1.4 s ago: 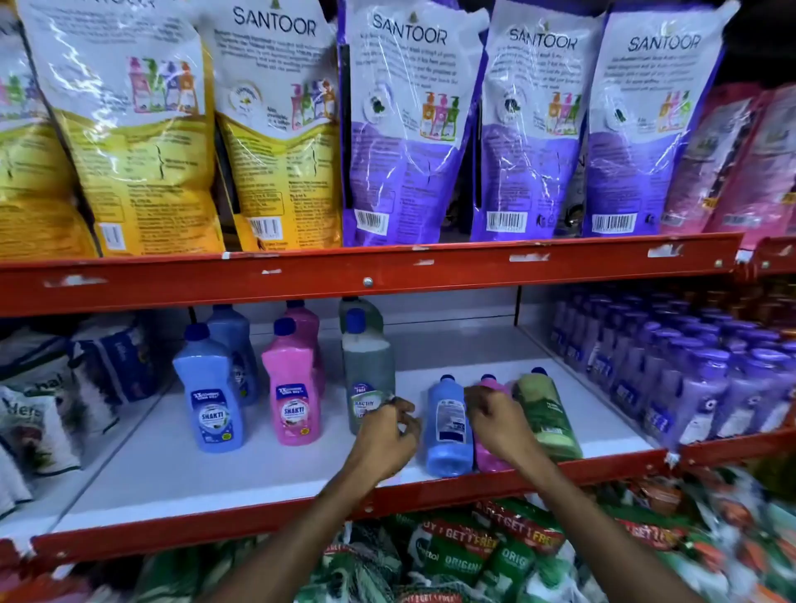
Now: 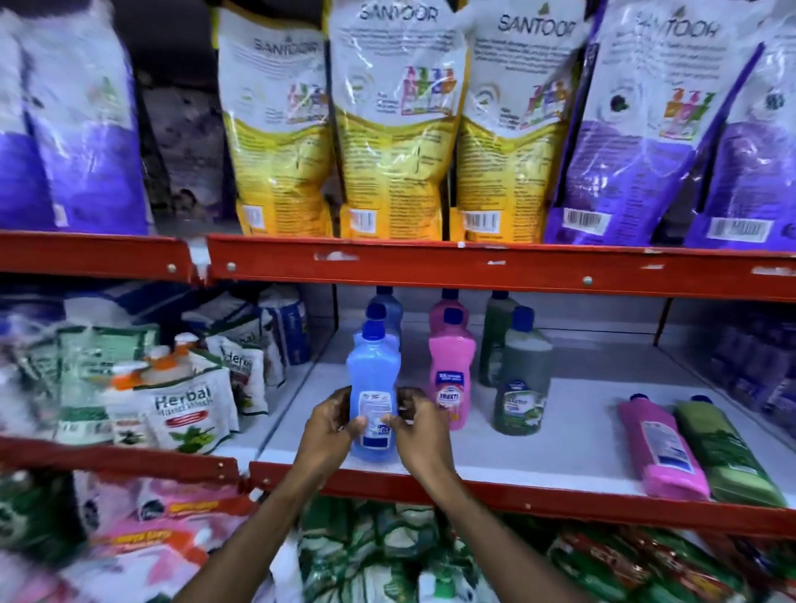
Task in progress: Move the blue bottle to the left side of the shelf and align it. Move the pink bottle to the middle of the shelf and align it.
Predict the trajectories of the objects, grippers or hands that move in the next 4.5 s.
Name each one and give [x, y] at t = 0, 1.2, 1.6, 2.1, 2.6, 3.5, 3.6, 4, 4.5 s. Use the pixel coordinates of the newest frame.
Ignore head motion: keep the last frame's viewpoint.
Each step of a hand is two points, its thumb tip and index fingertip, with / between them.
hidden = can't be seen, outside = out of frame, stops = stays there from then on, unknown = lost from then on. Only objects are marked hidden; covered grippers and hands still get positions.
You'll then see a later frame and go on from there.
pink cleaner bottle: [663, 448] [663, 448] [663, 448] [663, 448] [663, 448] [526, 404] [489, 400] [455, 396] [454, 398]
left hand: [369, 415]/[369, 389] [369, 424]/[362, 398] [364, 430]/[362, 404] [487, 452]/[472, 385] [638, 442]/[614, 437] [508, 434]/[509, 402] [472, 428]/[472, 397] [438, 425]/[441, 417] [450, 430]/[431, 395]
right hand: [388, 417]/[389, 398] [399, 424]/[390, 401] [392, 430]/[387, 408] [538, 421]/[550, 370] [697, 479]/[693, 469] [533, 441]/[536, 415] [498, 433]/[500, 407] [482, 426]/[477, 397] [468, 438]/[466, 400]

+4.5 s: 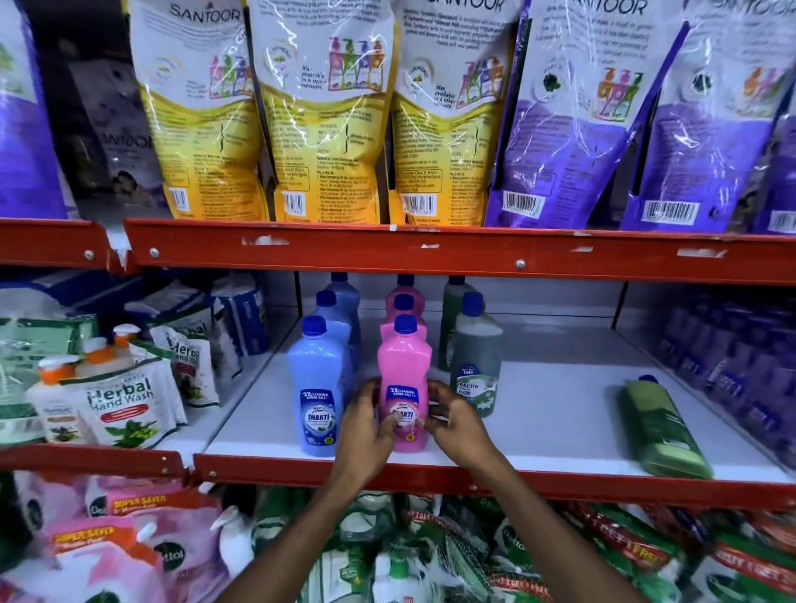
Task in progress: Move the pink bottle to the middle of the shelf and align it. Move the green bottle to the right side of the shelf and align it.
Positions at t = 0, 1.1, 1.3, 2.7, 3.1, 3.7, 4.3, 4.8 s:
green cleaner bottle: [663, 429] [663, 429] [661, 425] [488, 384] [484, 385] [486, 392] stops
left hand: [399, 416]/[382, 382] [583, 425]/[565, 371] [622, 419]/[601, 422] [479, 418]/[466, 391] [478, 424]/[459, 400] [447, 438]/[422, 416] [432, 434]/[379, 407] [412, 438]/[359, 401]
right hand: [418, 423]/[417, 386] [632, 413]/[651, 378] [679, 432]/[689, 440] [494, 426]/[496, 386] [508, 418]/[498, 386] [484, 445]/[518, 394] [448, 432]/[499, 405] [462, 428]/[530, 398]

